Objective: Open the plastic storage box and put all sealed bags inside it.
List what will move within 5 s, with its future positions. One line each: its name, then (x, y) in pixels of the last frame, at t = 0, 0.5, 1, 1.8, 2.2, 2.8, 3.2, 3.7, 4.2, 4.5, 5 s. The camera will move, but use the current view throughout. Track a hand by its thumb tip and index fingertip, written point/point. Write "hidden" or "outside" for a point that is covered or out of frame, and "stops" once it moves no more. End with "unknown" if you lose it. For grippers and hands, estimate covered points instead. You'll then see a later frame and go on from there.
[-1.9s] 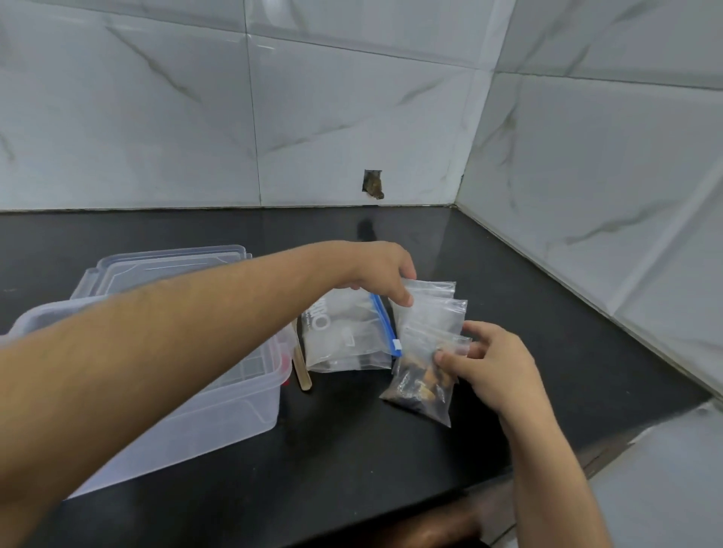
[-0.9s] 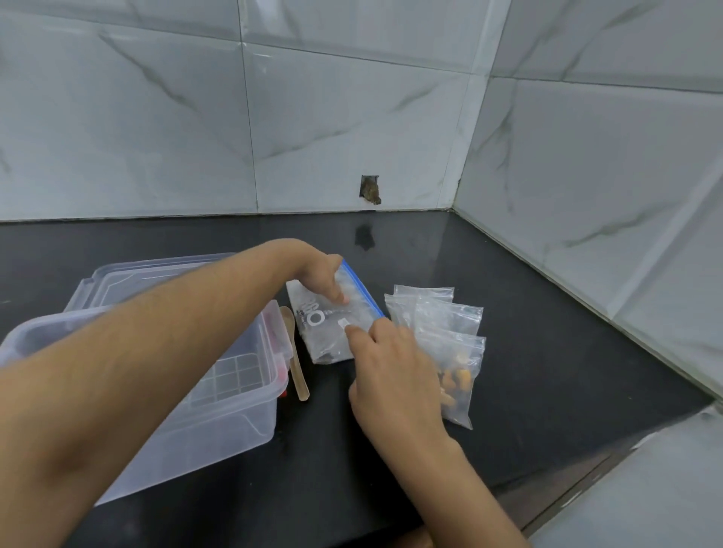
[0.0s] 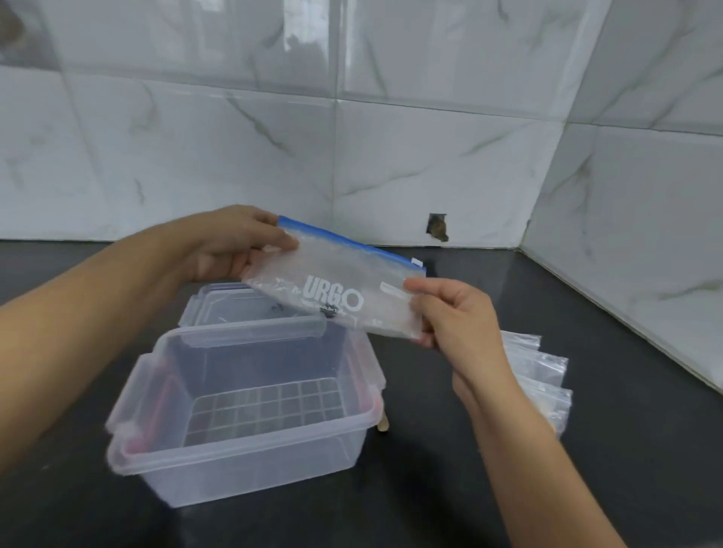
clear URGO bag with blue zipper: (339, 279) (252, 361) (244, 394) (260, 405) (255, 411) stops
small clear bags of nuts: (547, 401) (547, 401) (547, 401) (547, 401) (547, 401) (547, 401) (534, 424) (557, 414) (548, 411) (546, 402) (485, 329)
small clear bags of nuts: (519, 345) (519, 345) (519, 345) (519, 345) (519, 345) (519, 345) (496, 361) (488, 367) (484, 360) (474, 355) (329, 279)
left hand: (294, 247)/(305, 245) (191, 336)/(192, 318) (218, 375)/(231, 306) (191, 405)/(216, 389) (240, 380)/(220, 369) (493, 349)/(486, 318) (501, 340)/(492, 335) (481, 345)/(479, 338) (492, 337)/(485, 332) (477, 321)/(479, 327) (328, 229)/(337, 237)
right hand: (416, 302)/(401, 283) (344, 339)/(327, 305) (324, 354)/(312, 334) (322, 373)/(304, 377) (336, 331)/(299, 320) (551, 387)/(574, 350) (532, 407)/(547, 375) (553, 389)/(548, 395) (554, 380)/(548, 383) (560, 368)/(554, 385) (509, 282)/(502, 313)

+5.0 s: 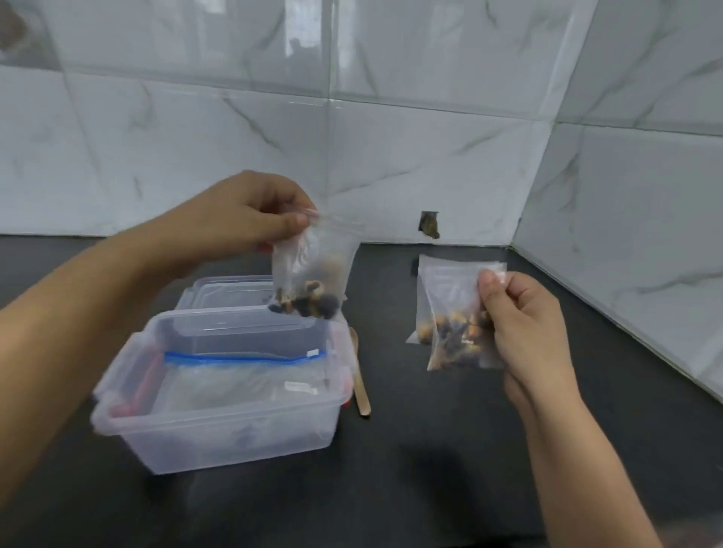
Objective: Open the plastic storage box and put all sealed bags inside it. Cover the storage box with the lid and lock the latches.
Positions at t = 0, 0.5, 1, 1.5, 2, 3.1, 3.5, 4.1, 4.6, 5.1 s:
small clear bags of nuts: (458, 315) (301, 313) (294, 368) (290, 370) (289, 376) (310, 383) (310, 383) hidden hidden hidden
small clear bags of nuts: (312, 268) (211, 339) (211, 377) (218, 379) (233, 382) (223, 392) (223, 392) hidden hidden hidden
clear plastic lid: (239, 297) (239, 297) (239, 297) (239, 297) (239, 297) (251, 299) (258, 253) (241, 352) stops
left hand: (309, 219)/(319, 227) (204, 291)/(210, 300) (183, 311)/(210, 321) (176, 317)/(209, 311) (192, 370)/(196, 378) (183, 319)/(174, 326) (165, 268)/(177, 255) (107, 343)/(122, 308) (131, 336)/(143, 321) (136, 344)/(142, 328)
right hand: (483, 271)/(476, 301) (316, 257)/(316, 274) (307, 315)/(300, 320) (323, 305)/(296, 322) (305, 350)/(304, 364) (313, 313)/(321, 309) (331, 271)/(332, 258) (342, 318)/(326, 299) (345, 323)/(322, 313) (336, 322)/(324, 300)

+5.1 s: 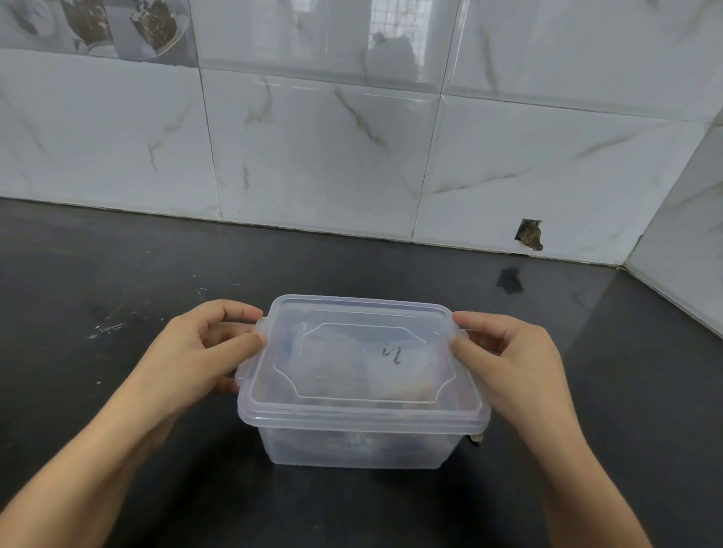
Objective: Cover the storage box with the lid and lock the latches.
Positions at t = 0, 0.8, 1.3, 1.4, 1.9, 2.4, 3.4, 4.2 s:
clear plastic lid: (361, 360) (362, 361) (363, 361) (363, 361) (363, 361) (363, 361) (354, 343) (371, 236)
clear plastic storage box with red latches: (360, 409) (360, 409) (360, 409) (360, 409) (360, 409) (360, 409) (351, 381) (369, 266)
wooden spoon: (476, 437) (476, 437) (476, 437) (476, 437) (476, 437) (495, 423) (371, 334) (377, 226)
left hand: (263, 334)/(268, 319) (262, 338)/(253, 370) (268, 333)/(270, 345) (265, 335)/(272, 345) (285, 341)/(265, 314) (351, 445)/(313, 335) (339, 387)/(326, 316) (351, 246)/(341, 213)
right hand: (456, 338)/(446, 312) (451, 347)/(468, 387) (465, 342)/(496, 376) (468, 335)/(492, 374) (506, 364)/(511, 393) (518, 395)/(519, 415) (353, 378)/(377, 309) (366, 241)/(378, 212)

